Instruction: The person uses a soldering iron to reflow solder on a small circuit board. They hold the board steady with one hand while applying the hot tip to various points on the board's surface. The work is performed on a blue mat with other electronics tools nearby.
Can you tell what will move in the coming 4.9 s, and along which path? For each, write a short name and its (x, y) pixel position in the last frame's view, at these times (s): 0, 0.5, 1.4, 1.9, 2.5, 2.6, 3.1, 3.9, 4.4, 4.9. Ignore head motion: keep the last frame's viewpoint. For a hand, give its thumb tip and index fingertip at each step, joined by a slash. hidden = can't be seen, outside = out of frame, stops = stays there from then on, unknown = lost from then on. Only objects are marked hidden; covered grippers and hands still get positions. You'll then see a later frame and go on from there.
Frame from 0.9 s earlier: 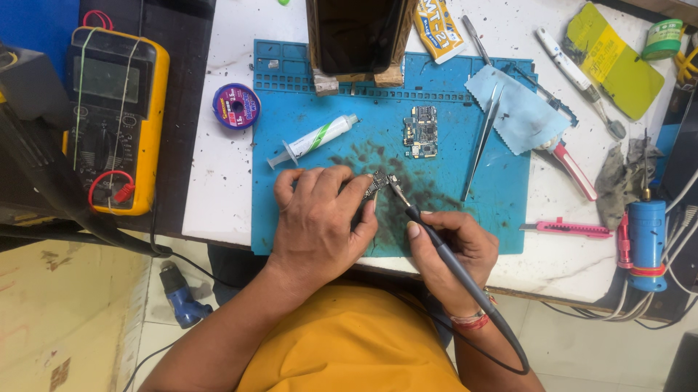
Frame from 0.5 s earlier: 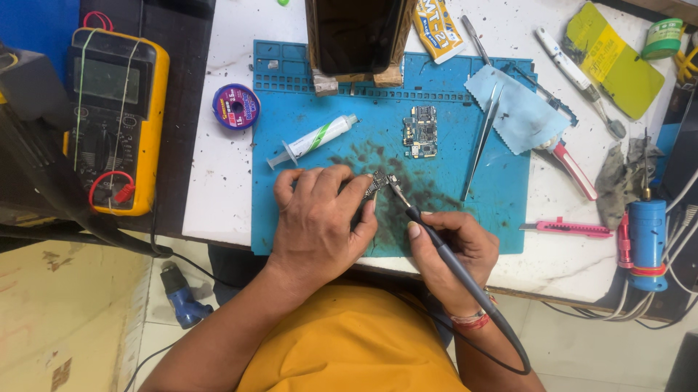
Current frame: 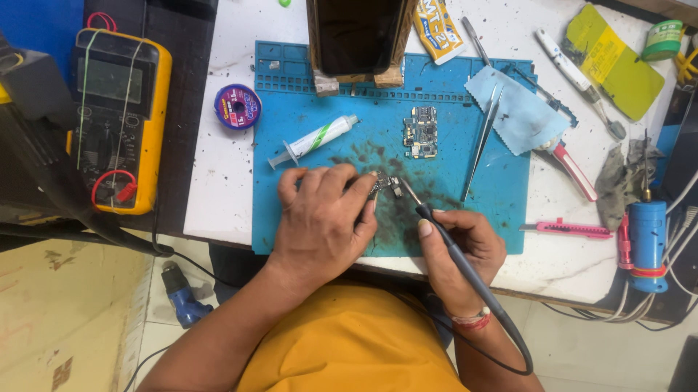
soldering iron with grey handle: (456, 256) (461, 264) (440, 268) stops
narrow dark circuit board: (380, 184) (378, 178) (371, 170) stops
left hand: (370, 207)/(373, 177) (349, 203)/(384, 178) (377, 221)/(375, 193) stops
right hand: (426, 223)/(436, 215) (431, 232)/(441, 223) (414, 239)/(425, 234) stops

